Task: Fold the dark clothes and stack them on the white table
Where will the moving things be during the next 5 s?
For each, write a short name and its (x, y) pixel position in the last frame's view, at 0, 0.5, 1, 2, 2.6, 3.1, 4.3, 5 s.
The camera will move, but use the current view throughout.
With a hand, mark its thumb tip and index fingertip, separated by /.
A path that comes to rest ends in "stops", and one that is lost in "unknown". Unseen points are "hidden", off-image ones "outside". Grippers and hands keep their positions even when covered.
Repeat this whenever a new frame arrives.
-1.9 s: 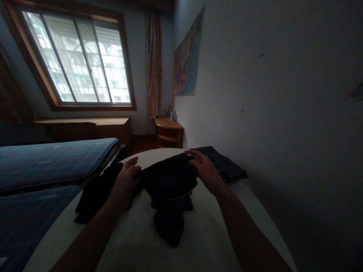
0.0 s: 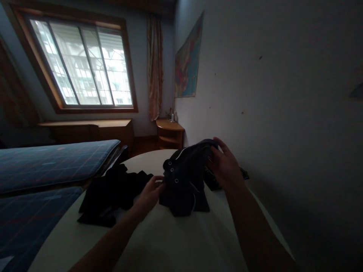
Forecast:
navy polo shirt with white trim: (185, 180) (162, 182) (162, 201) (161, 194) (161, 190) (173, 192) (175, 214) (171, 231)
left hand: (170, 182)/(166, 180) (132, 159)/(131, 154) (150, 191)/(150, 184) (147, 176)/(144, 169) (137, 164)/(137, 164) (148, 177)/(142, 163) (163, 223)/(148, 237) (152, 218)/(155, 202)
right hand: (210, 146)/(213, 138) (216, 147)/(216, 141) (190, 192)/(188, 174) (191, 182)/(189, 164) (190, 187)/(187, 187) (202, 168)/(198, 162) outside/(208, 268) (196, 253)/(191, 243)

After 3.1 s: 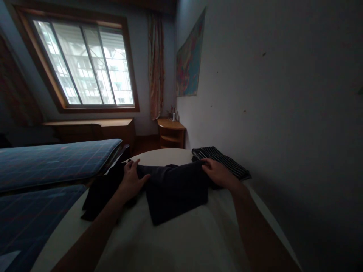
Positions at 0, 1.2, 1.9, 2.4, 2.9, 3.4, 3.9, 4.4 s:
navy polo shirt with white trim: (175, 190) (176, 212) (172, 229) (173, 235) (177, 248) (175, 247) (175, 253) (176, 257)
left hand: (150, 175)/(143, 162) (164, 221)/(149, 234) (154, 216)/(157, 201) (157, 218)/(157, 220) (161, 228)/(166, 219) (159, 220)/(156, 192) (160, 221)/(168, 208) (157, 229)/(160, 232)
right hand: (203, 167)/(200, 161) (206, 271)/(209, 266) (197, 251)/(193, 241) (187, 203)/(187, 197) (191, 214)/(193, 200) (198, 213)/(188, 208) (194, 214)/(190, 196) (199, 212)/(194, 207)

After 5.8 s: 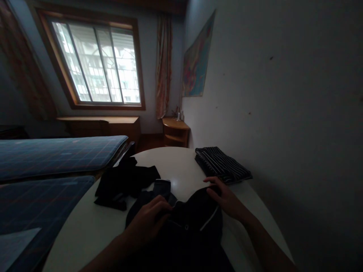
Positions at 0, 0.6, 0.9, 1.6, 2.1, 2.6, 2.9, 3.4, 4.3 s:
navy polo shirt with white trim: (179, 240) (175, 234) (173, 213) (176, 209) (175, 212) (174, 210) (174, 209) (175, 209) (177, 210)
left hand: (166, 213)/(171, 210) (162, 199)/(163, 187) (152, 163)/(158, 163) (169, 180)/(166, 172) (194, 205)/(193, 186) (193, 227)/(197, 203) (194, 225)/(195, 202) (188, 196)/(189, 186) (193, 165)/(194, 164)
right hand: (207, 190)/(205, 182) (209, 179)/(205, 178) (206, 157)/(204, 157) (194, 189)/(193, 185) (207, 221)/(207, 210) (221, 191)/(226, 191) (222, 178)/(224, 182) (214, 173)/(217, 163) (215, 194)/(206, 188)

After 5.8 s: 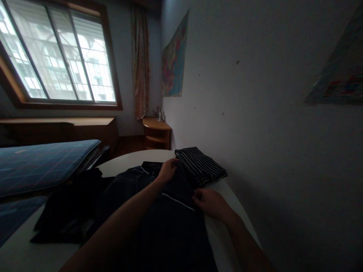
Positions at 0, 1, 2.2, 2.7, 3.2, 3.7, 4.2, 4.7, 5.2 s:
navy polo shirt with white trim: (153, 223) (153, 219) (152, 216) (145, 225) (148, 234) (146, 236) (147, 232) (151, 227) (154, 221)
left hand: (175, 169)/(180, 160) (153, 169)/(152, 168) (172, 179)/(171, 169) (174, 270)/(181, 233) unknown
right hand: (194, 198)/(195, 200) (172, 211)/(172, 193) (173, 208)/(174, 191) (187, 202)/(192, 194) (210, 220)/(210, 219) (210, 239)/(213, 234) (208, 230)/(203, 220) (191, 196)/(195, 197) (190, 191)/(188, 191)

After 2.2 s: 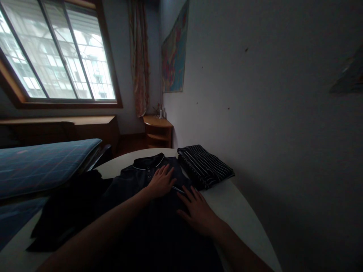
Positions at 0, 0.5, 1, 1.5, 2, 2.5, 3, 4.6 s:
navy polo shirt with white trim: (154, 219) (148, 231) (151, 240) (149, 244) (150, 238) (154, 232) (157, 224) (147, 226)
left hand: (175, 180)/(173, 169) outside/(187, 241) unknown
right hand: (176, 211)/(177, 193) (192, 205)/(197, 195) (218, 225)/(217, 223) (218, 246)/(221, 240) (215, 236)/(209, 224) (195, 198)/(200, 198) (195, 193)/(192, 193) outside/(192, 248)

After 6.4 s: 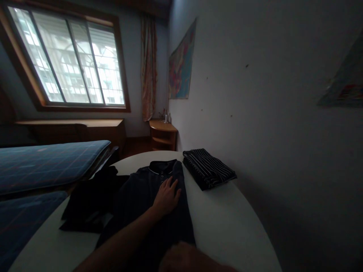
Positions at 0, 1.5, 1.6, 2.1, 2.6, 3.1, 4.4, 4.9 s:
navy polo shirt with white trim: (156, 218) (154, 211) (154, 212) (157, 211) (160, 211) (162, 213) (159, 221) (159, 227)
left hand: (180, 190)/(178, 181) (171, 189)/(174, 186) (169, 188)/(171, 184) (157, 182)/(154, 175) (159, 180)/(158, 178) (159, 187)/(161, 179) (172, 190)/(171, 179) (172, 190)/(171, 179)

